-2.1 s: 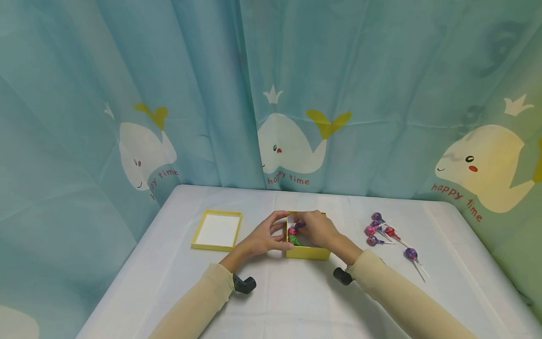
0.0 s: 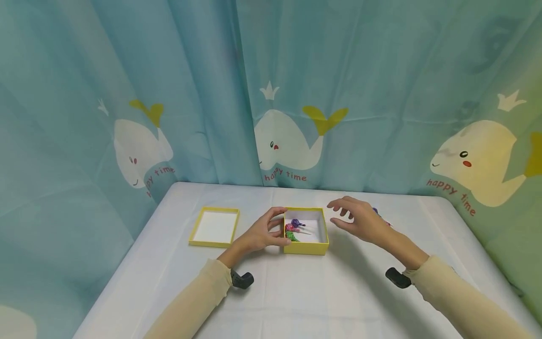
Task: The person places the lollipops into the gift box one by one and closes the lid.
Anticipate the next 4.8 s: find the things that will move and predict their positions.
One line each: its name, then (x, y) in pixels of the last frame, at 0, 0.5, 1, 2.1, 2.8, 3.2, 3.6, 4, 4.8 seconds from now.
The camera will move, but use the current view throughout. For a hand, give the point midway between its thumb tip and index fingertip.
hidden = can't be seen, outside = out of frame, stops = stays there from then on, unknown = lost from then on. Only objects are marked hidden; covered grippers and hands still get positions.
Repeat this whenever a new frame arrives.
purple lollipop: (406, 249) (406, 249) (406, 249) (406, 247) (406, 246) (406, 246) (407, 246) (407, 241) (385, 207)
right hand: (330, 216) (367, 219) (399, 230) (401, 249) (402, 249) (402, 249) (404, 249) (405, 245) (385, 210)

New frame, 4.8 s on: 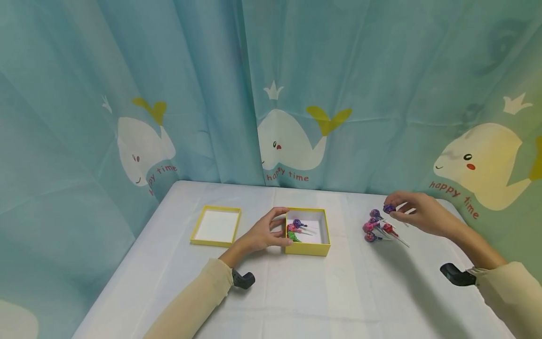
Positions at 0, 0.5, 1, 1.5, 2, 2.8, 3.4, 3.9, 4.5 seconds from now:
purple lollipop: (389, 209) (371, 196) (340, 197) (311, 206) (301, 219) (296, 227) stops
right hand: (388, 212) (370, 199) (340, 201) (310, 210) (300, 221) (294, 231) (290, 230) (290, 230) (294, 227)

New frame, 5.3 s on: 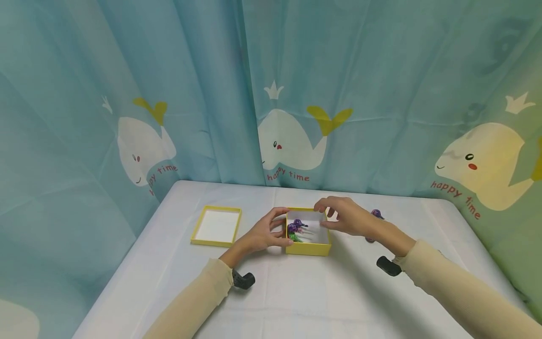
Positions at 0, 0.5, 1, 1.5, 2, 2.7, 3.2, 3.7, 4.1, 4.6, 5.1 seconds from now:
purple and pink lollipop: (370, 239) (370, 239) (370, 239) (370, 239) (370, 236) (370, 236) (370, 237) (368, 227) (355, 212) (332, 204) (315, 210)
right hand: (317, 220) (339, 222) (364, 229) (371, 237) (371, 238) (371, 238) (371, 239) (368, 229) (354, 217) (333, 207) (315, 213)

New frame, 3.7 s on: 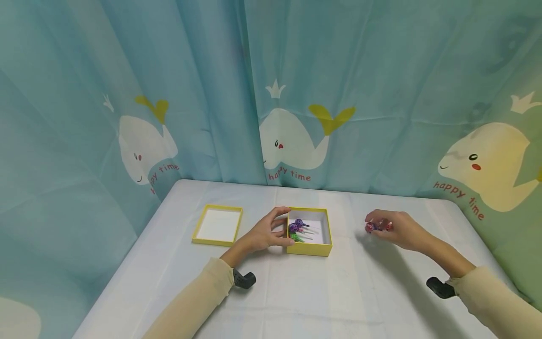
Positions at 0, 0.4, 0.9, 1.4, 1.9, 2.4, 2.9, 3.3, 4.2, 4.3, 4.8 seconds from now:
purple and pink lollipop: (370, 228) (357, 212) (334, 204) (316, 210) (301, 228) (297, 236) (297, 237) (296, 238) (299, 240) stops
right hand: (370, 230) (356, 217) (334, 207) (316, 214) (300, 232) (296, 239) (294, 240) (294, 240) (299, 233) (301, 232) (304, 228)

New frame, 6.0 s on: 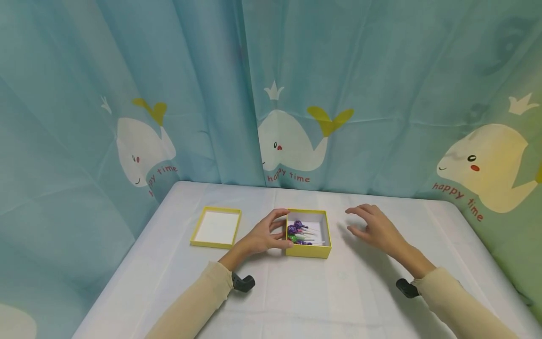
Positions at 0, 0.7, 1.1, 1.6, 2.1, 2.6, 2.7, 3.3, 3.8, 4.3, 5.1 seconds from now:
pink lollipop: (371, 229) (371, 229) (372, 229) (373, 229) (369, 224) (357, 215) (354, 213) (339, 208) (328, 210) (307, 217) (297, 235)
right hand: (348, 222) (368, 231) (371, 233) (371, 232) (367, 229) (355, 218) (353, 216) (338, 212) (327, 213) (306, 221) (294, 240)

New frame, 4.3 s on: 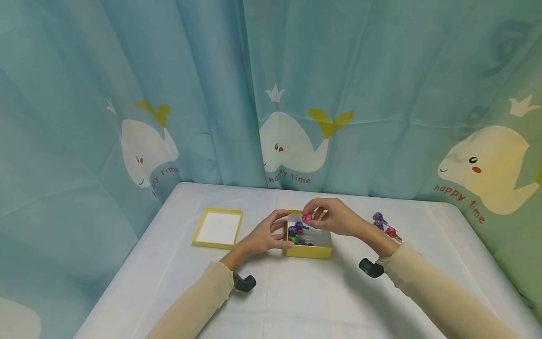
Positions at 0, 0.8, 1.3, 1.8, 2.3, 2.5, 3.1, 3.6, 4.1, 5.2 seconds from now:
pink lollipop: (307, 218) (298, 236) (298, 238) stops
right hand: (306, 221) (295, 240) (294, 242) (294, 242) (294, 242) (294, 242) (300, 232) (307, 228) (315, 220) (367, 221)

